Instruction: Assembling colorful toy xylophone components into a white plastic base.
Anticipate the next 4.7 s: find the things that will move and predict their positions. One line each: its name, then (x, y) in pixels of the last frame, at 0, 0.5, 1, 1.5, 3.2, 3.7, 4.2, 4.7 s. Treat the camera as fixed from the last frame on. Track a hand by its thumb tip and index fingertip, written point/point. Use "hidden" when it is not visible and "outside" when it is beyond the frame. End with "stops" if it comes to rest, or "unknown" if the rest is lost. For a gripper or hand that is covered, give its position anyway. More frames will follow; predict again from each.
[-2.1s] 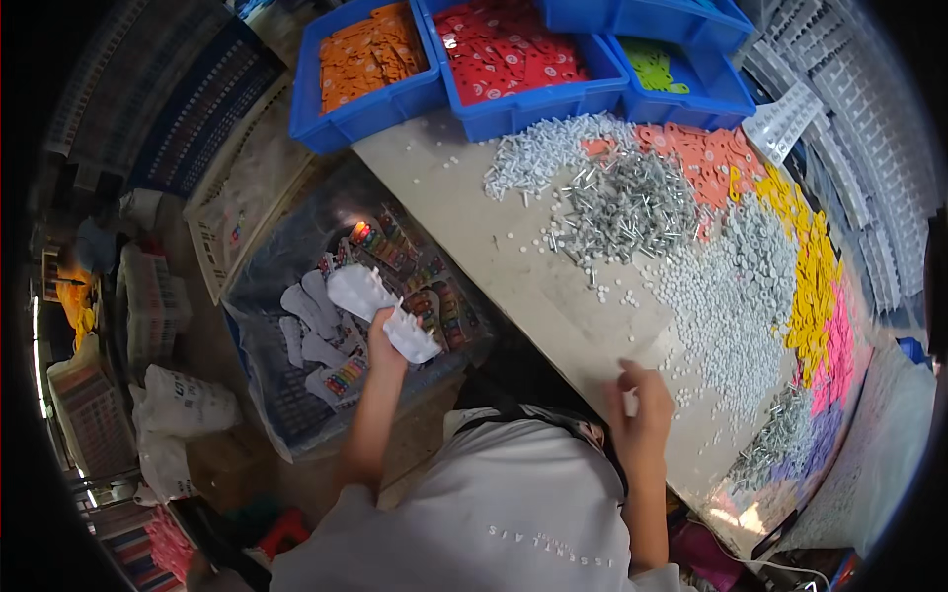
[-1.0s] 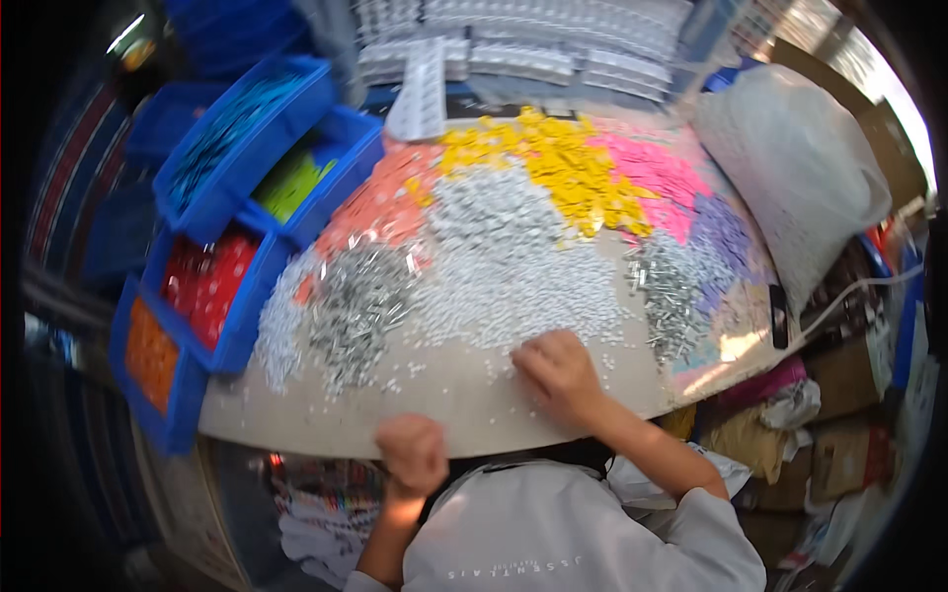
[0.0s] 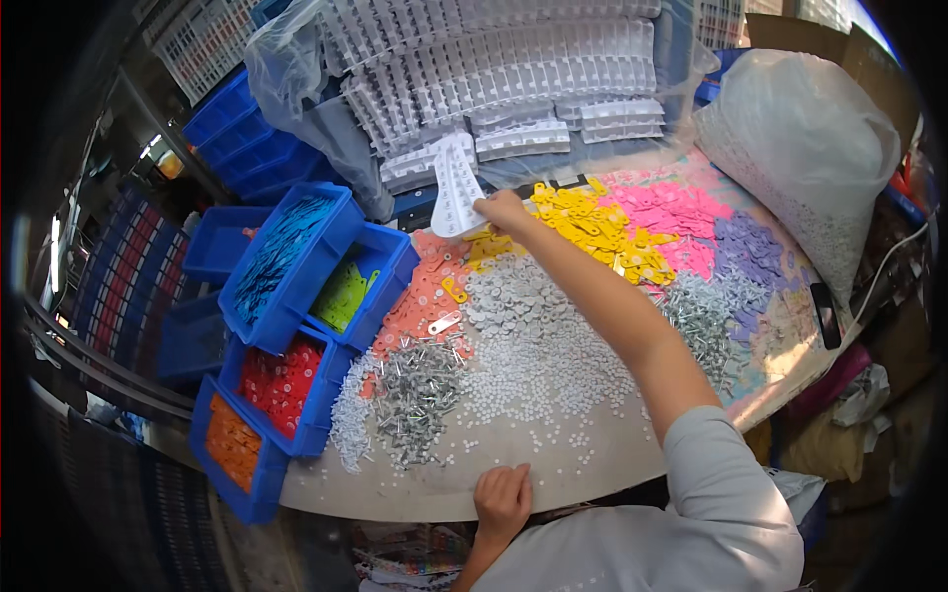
white plastic xylophone base: (456, 189) (568, 375) (582, 411) (549, 421) stops
left hand: (525, 476)/(525, 466) (494, 467)/(464, 444) (575, 478)/(560, 444) (580, 491)/(554, 454) (508, 388)/(502, 379) (533, 375)/(527, 368) (548, 381)/(543, 377) (466, 399)/(462, 394)
right hand: (473, 205)/(484, 216) (623, 330)/(597, 313) (570, 358)/(557, 339) (674, 340)/(669, 333) (548, 365)/(546, 362) (552, 368)/(546, 362) (666, 334)/(665, 315) (670, 334)/(668, 326)

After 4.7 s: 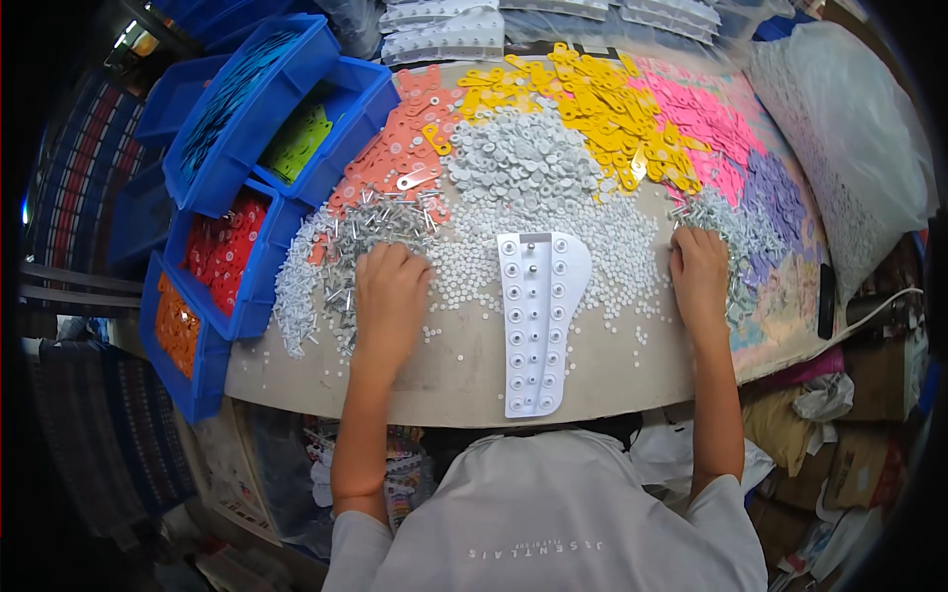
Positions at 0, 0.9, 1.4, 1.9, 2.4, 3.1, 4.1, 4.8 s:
left hand: (432, 275)/(428, 269) (525, 284)/(523, 274) (521, 296)/(527, 283) (406, 272)/(401, 267) (400, 287)/(395, 284) (530, 331)/(522, 322) (417, 290)/(405, 290) (527, 374)/(530, 362)
right hand: (678, 251)/(678, 241) (661, 255)/(662, 240) (543, 312)/(551, 303) (633, 265)/(636, 245) (674, 257)/(680, 253) (564, 345)/(565, 335) (558, 348)/(565, 336) (659, 294)/(660, 286)

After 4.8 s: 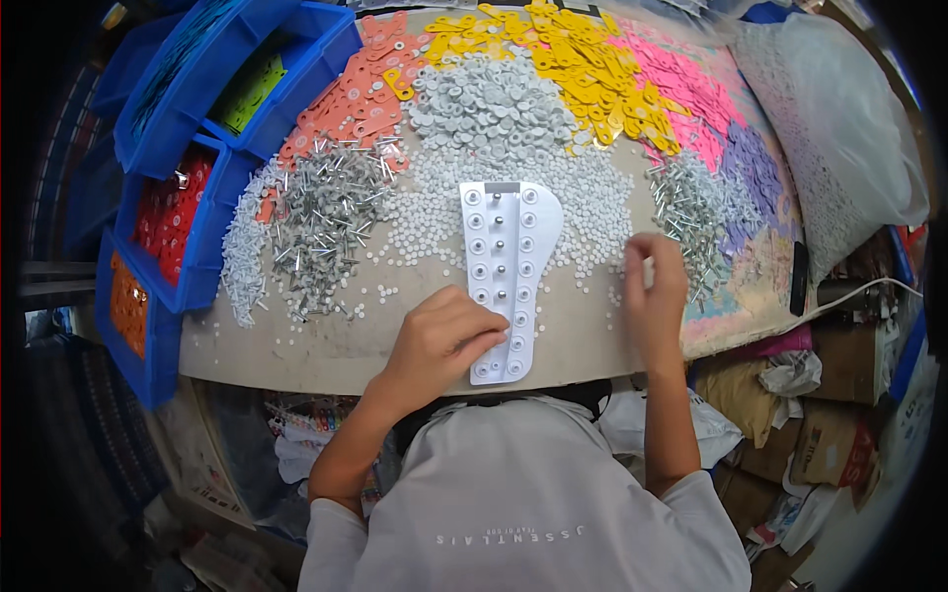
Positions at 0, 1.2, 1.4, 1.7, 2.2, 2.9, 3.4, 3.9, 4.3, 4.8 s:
left hand: (493, 337)/(496, 324) (453, 274)/(455, 252) (473, 213)/(464, 174) (490, 217)/(481, 201) (508, 160)/(502, 157) (462, 197)/(462, 196) (481, 225)/(478, 220) (482, 227)/(476, 218) (489, 174)/(487, 167) (493, 168)/(492, 161)
right hand: (634, 255)/(636, 247) (504, 377)/(501, 371) (517, 360)/(518, 344) (584, 221)/(584, 204) (545, 163)/(545, 154) (541, 220)/(542, 214) (541, 224)/(543, 215) (539, 224)/(542, 215) (540, 223)/(542, 217) (584, 152)/(582, 145)

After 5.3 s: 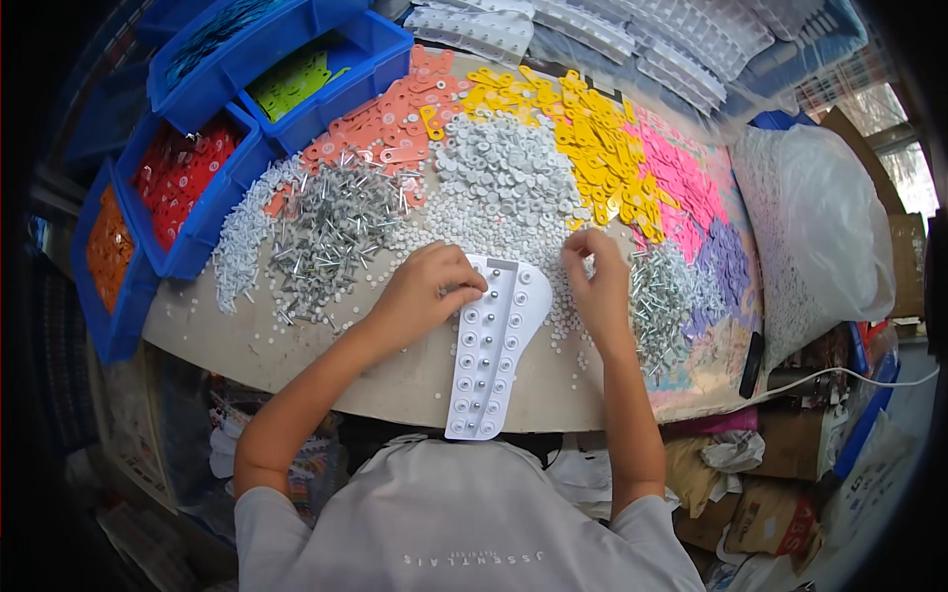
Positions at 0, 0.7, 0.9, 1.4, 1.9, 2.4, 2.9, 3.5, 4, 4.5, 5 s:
left hand: (474, 296)/(476, 289) (475, 302)/(471, 291) (476, 283)/(468, 274) (487, 211)/(488, 207) (477, 220)/(475, 209) (465, 325)/(471, 317) (471, 319)/(468, 309) (500, 215)/(509, 209) (482, 217)/(483, 206) (468, 342)/(473, 332) (471, 341)/(469, 332)
right hand: (567, 256)/(567, 248) (527, 307)/(527, 296) (526, 311)/(520, 294) (575, 269)/(575, 263) (579, 220)/(586, 217) (525, 327)/(525, 318) (517, 326)/(521, 318) (550, 307)/(553, 300) (531, 225)/(532, 216) (533, 307)/(532, 295) (517, 349)/(518, 342)

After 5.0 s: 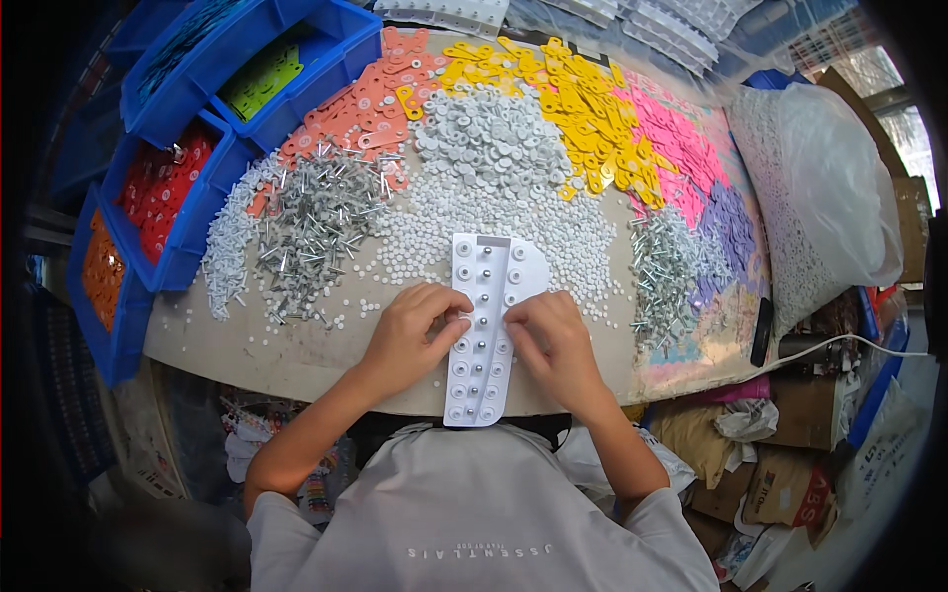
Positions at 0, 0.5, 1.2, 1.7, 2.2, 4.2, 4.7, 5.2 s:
left hand: (466, 325)/(464, 316) (461, 318)/(460, 308) (466, 192)/(466, 182) (464, 345)/(467, 337) (466, 351)/(460, 341) (489, 175)/(488, 172) (445, 297)/(443, 282) (461, 372)/(461, 366)
right hand: (515, 329)/(516, 322) (519, 334)/(510, 320) (560, 213)/(555, 204) (547, 195)/(546, 186) (516, 347)/(513, 340) (516, 357)/(517, 351) (503, 375)/(503, 368) (502, 368)/(511, 365)

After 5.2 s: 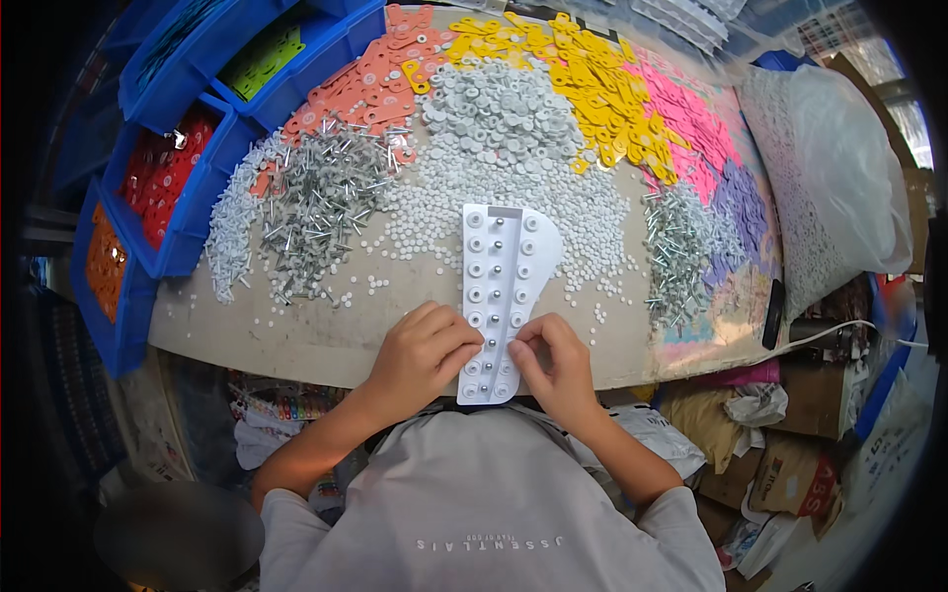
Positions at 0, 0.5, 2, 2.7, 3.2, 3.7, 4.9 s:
left hand: (473, 349)/(474, 343) (472, 349)/(471, 338) (442, 180)/(438, 168) (473, 372)/(473, 364) (471, 373)/(478, 360) (414, 189)/(416, 179) (435, 123)/(432, 115)
right hand: (515, 345)/(524, 342) (511, 350)/(520, 346) (565, 195)/(568, 192) (514, 371)/(514, 363) (512, 370)/(513, 359) (580, 294)/(579, 286) (579, 205)/(582, 195)

